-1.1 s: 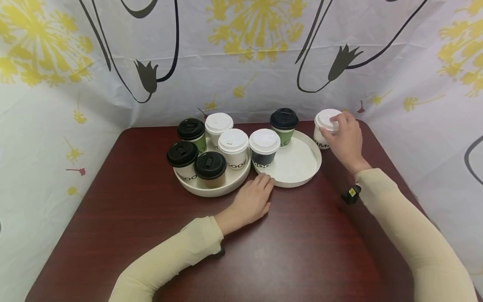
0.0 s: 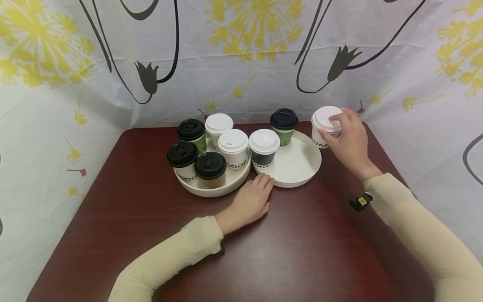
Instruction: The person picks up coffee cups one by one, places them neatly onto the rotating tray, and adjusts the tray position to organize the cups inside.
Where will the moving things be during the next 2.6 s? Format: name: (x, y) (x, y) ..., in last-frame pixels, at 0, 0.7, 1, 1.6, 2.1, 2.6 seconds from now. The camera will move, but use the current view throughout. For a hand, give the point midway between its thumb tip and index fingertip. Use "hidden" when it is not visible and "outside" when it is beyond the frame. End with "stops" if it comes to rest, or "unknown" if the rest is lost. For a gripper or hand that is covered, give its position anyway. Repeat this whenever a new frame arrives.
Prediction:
white paper coffee cup with white lid and black lettering: (326, 126) (315, 138) (314, 143) (313, 150) (311, 153) (310, 153)
right hand: (331, 125) (322, 137) (321, 143) (320, 150) stops

